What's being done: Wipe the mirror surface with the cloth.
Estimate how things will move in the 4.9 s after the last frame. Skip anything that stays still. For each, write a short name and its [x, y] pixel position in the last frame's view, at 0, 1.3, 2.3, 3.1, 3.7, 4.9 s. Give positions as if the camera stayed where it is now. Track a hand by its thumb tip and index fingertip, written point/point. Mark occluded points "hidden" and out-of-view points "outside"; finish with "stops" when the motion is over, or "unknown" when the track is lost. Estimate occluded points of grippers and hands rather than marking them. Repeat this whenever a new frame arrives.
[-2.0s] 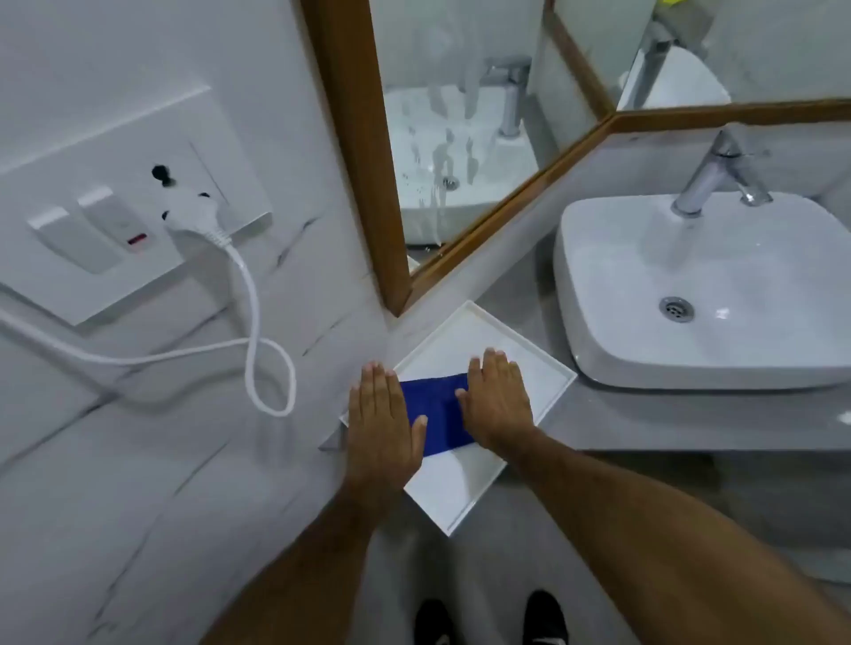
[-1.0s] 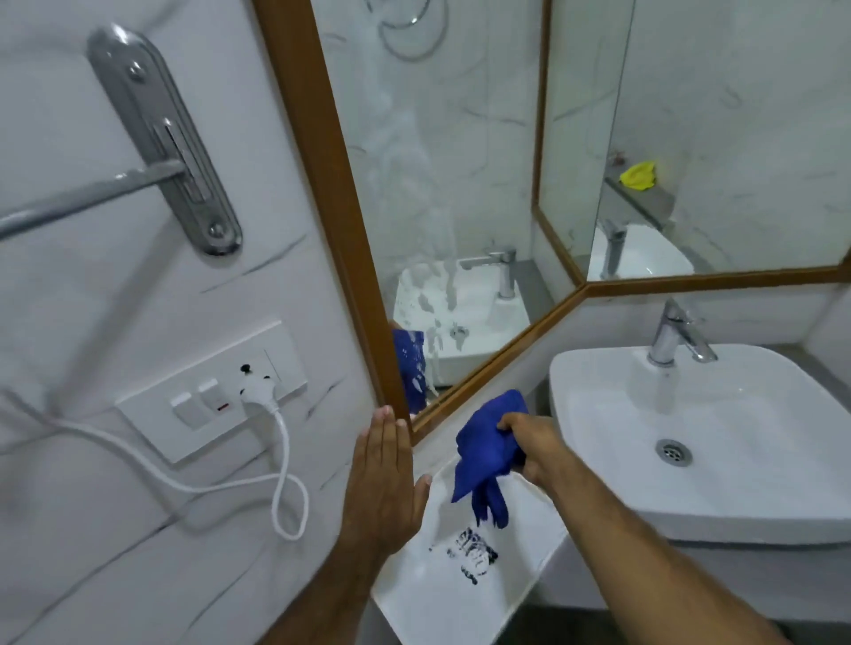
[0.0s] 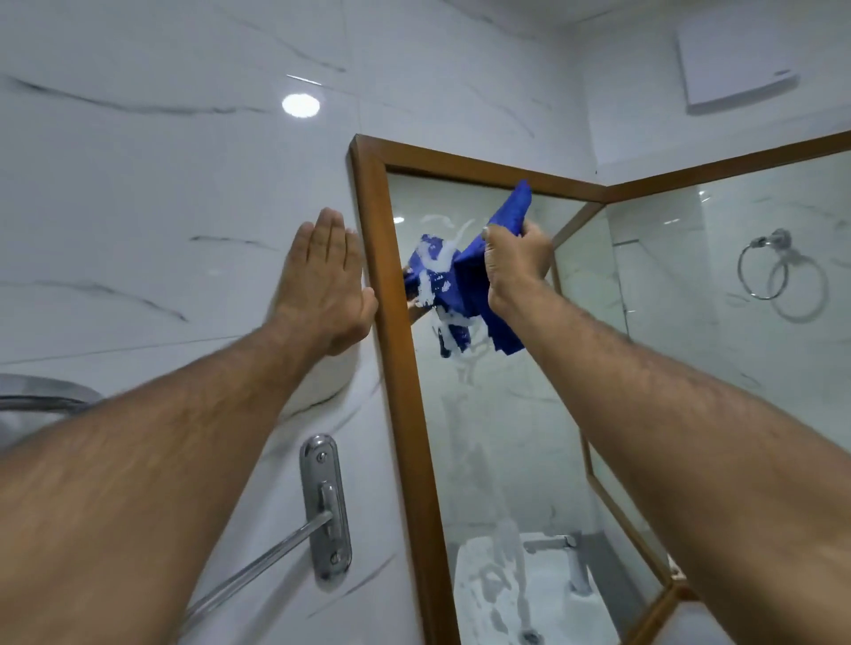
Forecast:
blue cloth: [489, 273] [460, 242] [478, 368] [481, 385] [486, 419] [494, 470]
left hand: [371, 280]/[346, 221] [383, 258]/[364, 198] [386, 259]/[365, 201] [399, 336]/[377, 277] [408, 390]/[385, 328] [416, 457]/[393, 395]
right hand: [486, 239]/[492, 233] [401, 230]/[420, 187] [419, 403]/[432, 342] [420, 409]/[434, 356] [420, 453]/[437, 393] [445, 502]/[444, 452]

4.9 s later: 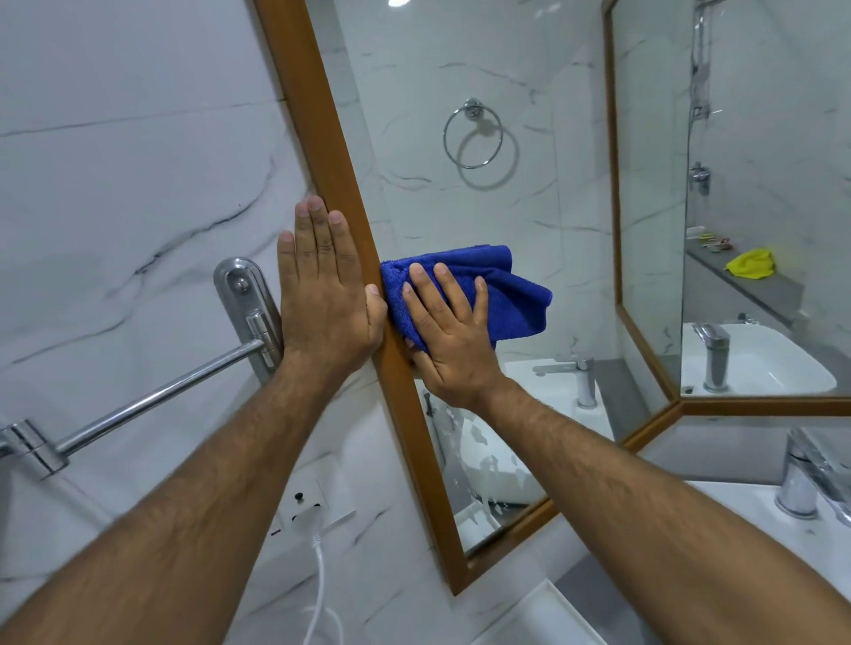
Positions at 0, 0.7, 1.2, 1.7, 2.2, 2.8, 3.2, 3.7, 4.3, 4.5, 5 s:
blue cloth: [463, 297] [479, 356] [461, 349] [474, 361] [485, 409] [471, 399] [488, 428] [502, 492] [491, 483] [493, 482] [523, 545]
left hand: [369, 285]/[330, 210] [374, 298]/[336, 224] [371, 303]/[337, 226] [384, 332]/[345, 265] [391, 354]/[353, 295] [392, 400]/[359, 331] [406, 408]/[364, 354] [425, 450]/[378, 408] [430, 483]/[389, 426] [430, 487]/[387, 434] [431, 492]/[390, 438]
right hand: [411, 332]/[409, 280] [454, 398]/[429, 358] [491, 369]/[468, 329] [455, 371]/[428, 349] [467, 424]/[439, 403] [483, 420]/[470, 385] [472, 451]/[442, 417] [488, 529]/[457, 492] [499, 518]/[487, 471] [466, 496]/[468, 464] [509, 561]/[481, 552]

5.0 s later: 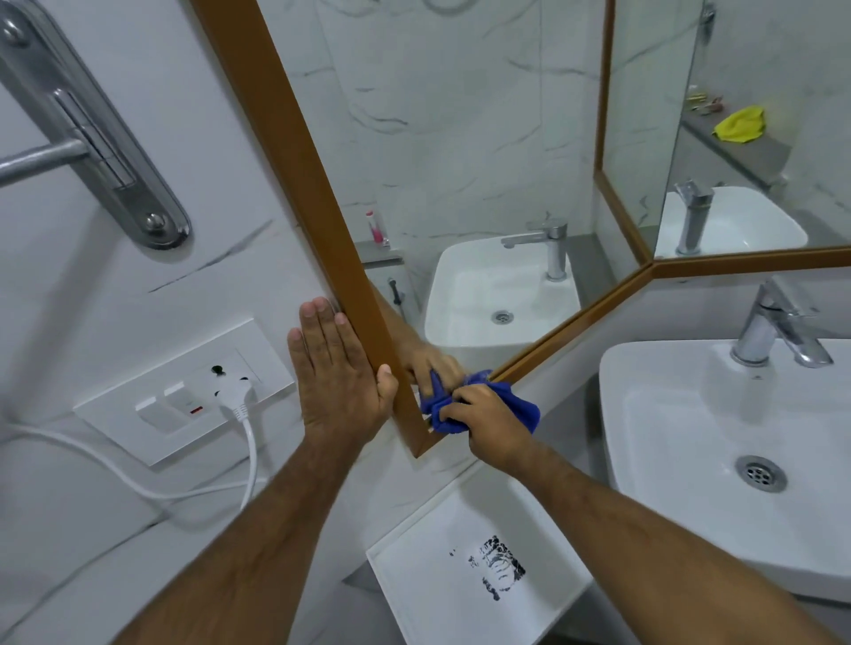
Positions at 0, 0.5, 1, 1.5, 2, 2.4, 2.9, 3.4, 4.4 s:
blue cloth: [484, 407] [461, 354] [403, 155] [419, 220] [462, 331] [448, 256] [435, 255] [468, 382] [474, 398]
left hand: [383, 360]/[329, 303] [362, 328]/[318, 238] [295, 176]/[223, 41] [303, 194]/[231, 84] [327, 235]/[269, 143] [346, 276]/[292, 183] [338, 260]/[283, 178] [361, 289]/[301, 218] [360, 313]/[326, 227]
right hand: [470, 423]/[442, 417] [459, 328]/[430, 325] [399, 106]/[385, 97] [383, 238]/[400, 176] [457, 366]/[456, 308] [462, 275]/[456, 214] [433, 270]/[404, 239] [472, 396]/[444, 379] [491, 417]/[484, 384]

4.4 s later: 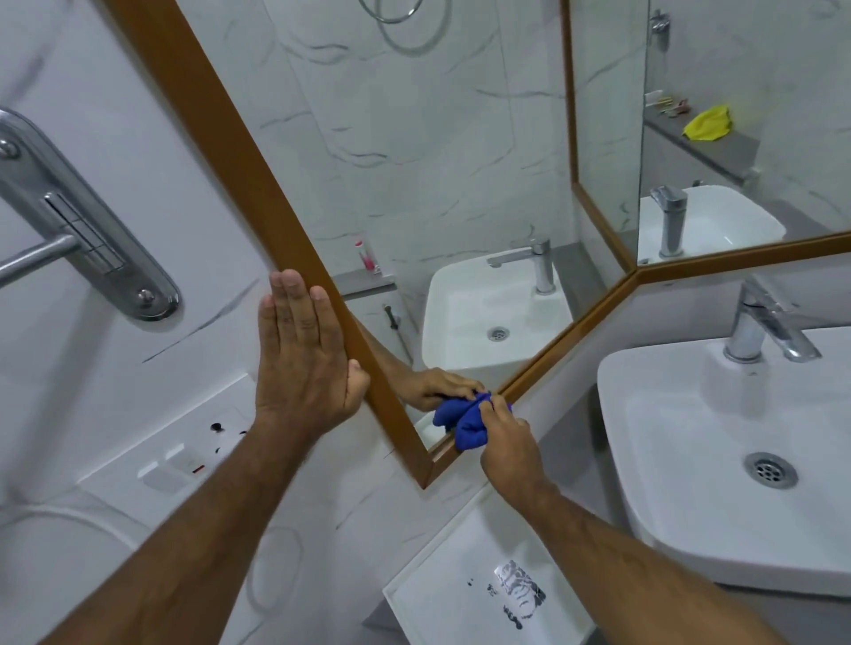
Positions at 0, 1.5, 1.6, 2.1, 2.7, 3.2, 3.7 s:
blue cloth: [475, 423] outside outside outside [375, 165] [450, 376] [487, 481]
left hand: [352, 355]/[311, 278] outside outside outside [268, 210]/[155, 97] [384, 421]/[336, 362] [435, 553]/[398, 488]
right hand: [493, 441]/[483, 408] outside outside outside [340, 199]/[316, 165] [458, 398]/[420, 375] [504, 483]/[469, 453]

